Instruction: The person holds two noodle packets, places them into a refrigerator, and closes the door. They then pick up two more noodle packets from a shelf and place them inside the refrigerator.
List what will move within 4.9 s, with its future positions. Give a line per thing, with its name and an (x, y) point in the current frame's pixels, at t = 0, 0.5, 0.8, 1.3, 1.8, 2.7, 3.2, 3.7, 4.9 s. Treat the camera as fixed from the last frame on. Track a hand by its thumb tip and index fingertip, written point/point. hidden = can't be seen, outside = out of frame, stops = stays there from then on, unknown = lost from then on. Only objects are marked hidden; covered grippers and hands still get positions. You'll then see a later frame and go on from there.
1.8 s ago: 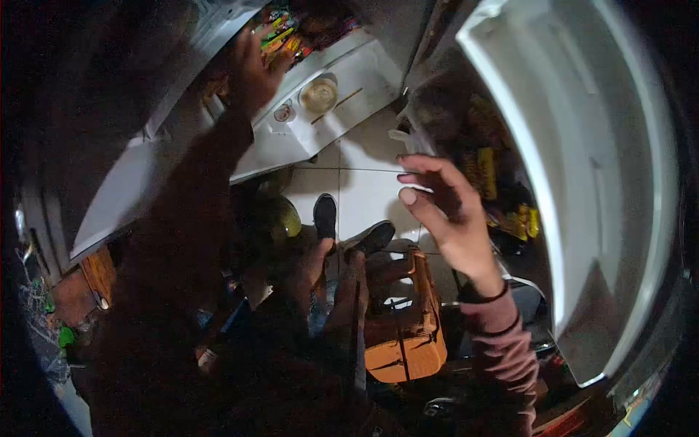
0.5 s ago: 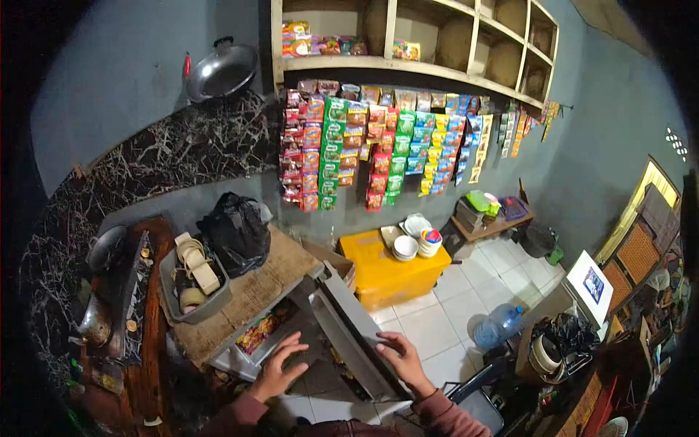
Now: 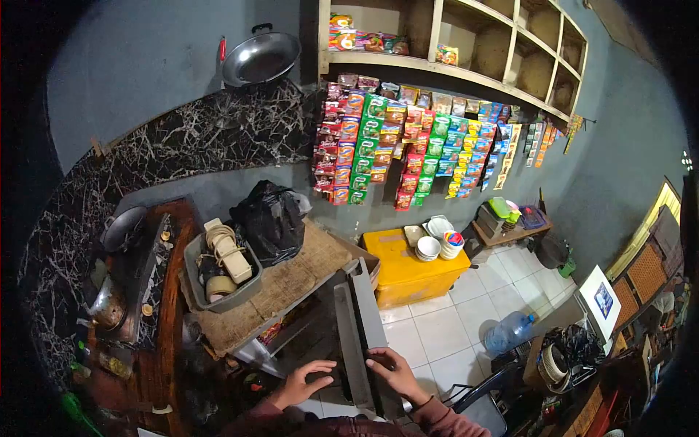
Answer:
gray refrigerator door: (363, 333) (337, 338) (321, 330) (318, 314) stops
left hand: (331, 379)/(333, 365) (300, 398)/(304, 389) (285, 385)/(288, 375) (299, 371)/(302, 366) (379, 345)/(381, 341) (414, 275)/(415, 272) (416, 245)/(417, 242) (454, 205)/(452, 203) (469, 79)/(470, 69)
right hand: (369, 363)/(369, 353) (318, 372)/(319, 363) (306, 368)/(307, 358) (339, 361)/(337, 356) (430, 341)/(425, 337) (471, 280)/(466, 277) (463, 239)/(461, 236) (510, 219)/(506, 216) (503, 104)/(502, 92)

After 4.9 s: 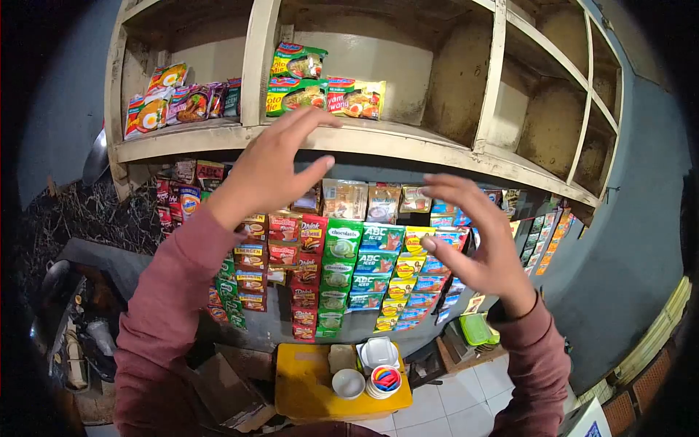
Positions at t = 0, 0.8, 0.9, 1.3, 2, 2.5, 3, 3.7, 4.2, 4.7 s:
green noodle packet: (295, 97) (306, 97) (305, 98) (305, 95) (319, 92) (331, 80) (350, 67) (345, 357) outside outside
yellow and red noodle packet: (356, 99) (359, 100) (357, 99) (351, 98) (362, 99) (391, 82) (477, 115) (429, 348) (355, 372) (279, 432)
left hand: (325, 160)/(332, 127) (311, 100)/(302, 77) (307, 101)/(298, 76) (301, 102)/(303, 65) (316, 103)/(325, 73) (327, 93)/(333, 71) (349, 83)/(334, 49) (348, 352)/(326, 338) (294, 436)/(272, 432) outside
right hand: (430, 239)/(433, 193) (375, 100)/(377, 80) (373, 100)/(375, 80) (373, 103)/(372, 77) (373, 102)/(372, 86) (408, 88)/(409, 74) (497, 134)/(502, 120) (444, 343)/(430, 341) (370, 360)/(355, 365) outside/(280, 430)

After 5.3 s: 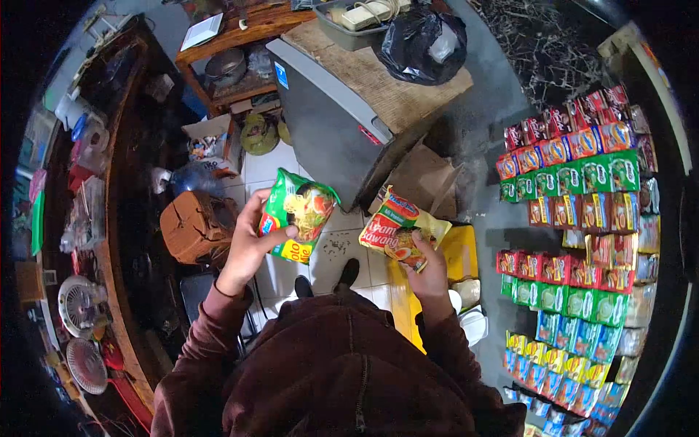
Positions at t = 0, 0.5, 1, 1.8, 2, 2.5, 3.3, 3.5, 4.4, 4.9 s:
gray refrigerator door: (328, 126) (328, 126) (328, 126) (328, 126) (328, 126) (328, 126) (328, 126) (328, 126) (335, 119) (326, 112)
green noodle packet: (297, 215) (302, 186) (191, 169) (201, 82) (212, 62) (234, 42) (267, 49) (266, 48) (253, 57) (243, 60)
yellow and red noodle packet: (402, 229) (388, 181) (293, 136) (274, 66) (278, 54) (295, 44) (309, 51) (310, 51) (266, 44) (258, 64)
left hand: (296, 231)/(284, 193) (298, 205)/(285, 172) (185, 171)/(176, 157) (192, 81)/(194, 78) (204, 59)/(205, 58) (231, 35)/(235, 38) (267, 44)/(284, 38) (268, 43)/(284, 37) (256, 49)/(284, 48) (246, 53)/(275, 51)
right hand: (400, 257)/(411, 231) (395, 197)/(394, 178) (302, 131)/(302, 127) (282, 61)/(283, 61) (286, 48)/(286, 50) (300, 41)/(302, 46) (311, 49)/(317, 55) (312, 49)/(316, 56) (264, 42)/(276, 48) (254, 62)/(266, 70)

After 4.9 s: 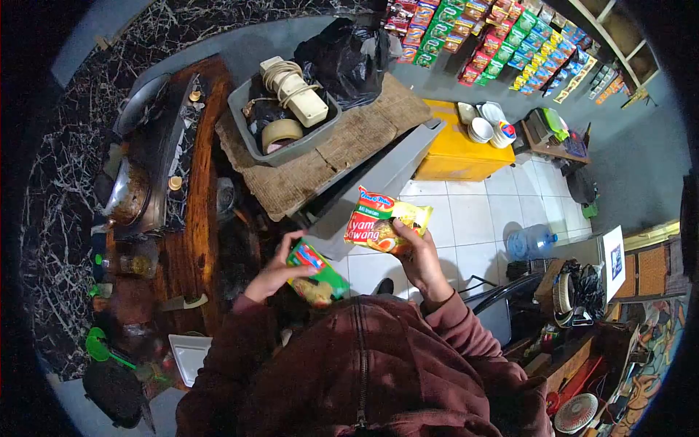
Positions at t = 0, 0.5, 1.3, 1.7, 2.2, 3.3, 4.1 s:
gray refrigerator door: (371, 184) (420, 189) (434, 193) (446, 195) (460, 192) (465, 206) (465, 206)
green noodle packet: (316, 273) (317, 259) (393, 226) (415, 221) (419, 207) (414, 209) (371, 204)
yellow and red noodle packet: (386, 223) (396, 218) (464, 227) (483, 220) (490, 213) (445, 238) (407, 232)
left hand: (311, 267)/(302, 231) (308, 250)/(311, 238) (385, 225)/(381, 214) (408, 220)/(402, 210) (408, 202)/(394, 180) (407, 199)/(404, 191) (366, 201)/(363, 201)
right hand: (399, 221)/(391, 214) (409, 217)/(404, 211) (473, 227)/(465, 223) (492, 221)/(484, 215) (500, 213)/(492, 209) (444, 232)/(440, 230) (409, 236)/(410, 241)

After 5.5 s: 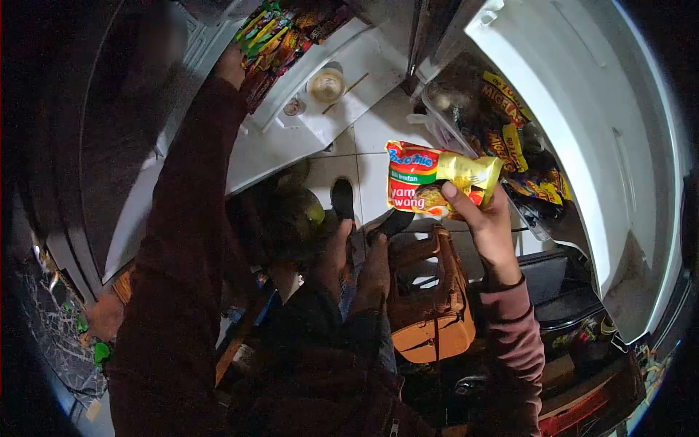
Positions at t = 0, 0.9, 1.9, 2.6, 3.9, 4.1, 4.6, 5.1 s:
gray refrigerator door: (568, 153) (568, 153) (568, 153) (568, 153) (568, 153) (535, 161) (492, 192) (398, 125)
green noodle packet: (258, 31) (272, 36) (272, 36) (272, 36) hidden hidden hidden hidden
yellow and red noodle packet: (439, 181) (433, 186) (253, 77) (240, 69) hidden hidden hidden hidden
left hand: (211, 46)/(224, 39) (416, 223)/(414, 150) (271, 87)/(240, 78) (241, 76)/(232, 63) unknown
right hand: (447, 187)/(451, 166) (440, 185)/(433, 167) (473, 201)/(465, 171) (473, 204)/(462, 174) unknown

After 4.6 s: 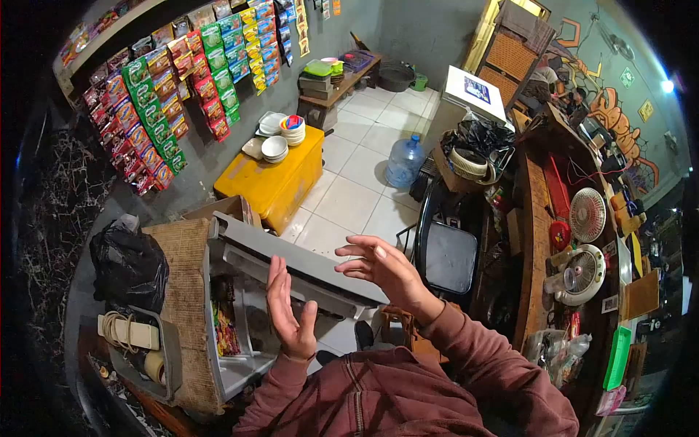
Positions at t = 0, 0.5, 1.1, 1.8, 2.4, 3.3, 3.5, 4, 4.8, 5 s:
gray refrigerator door: (306, 271) (277, 287) (240, 297) (240, 297) (240, 297) (240, 297) (240, 297) hidden hidden hidden
left hand: (312, 303)/(282, 268) (302, 302)/(278, 276) (279, 300)/(257, 281) (228, 303)/(219, 288) (230, 250)/(222, 231) (248, 128)/(239, 121) (235, 111)/(228, 104) (249, 66)/(243, 64) outside outside
right hand: (378, 247)/(349, 239) (370, 235)/(341, 232) (364, 210)/(338, 211) (302, 213)/(286, 212) (324, 184)/(310, 183) (342, 96)/(329, 101) (323, 78)/(312, 84) (328, 45)/(315, 51) outside outside

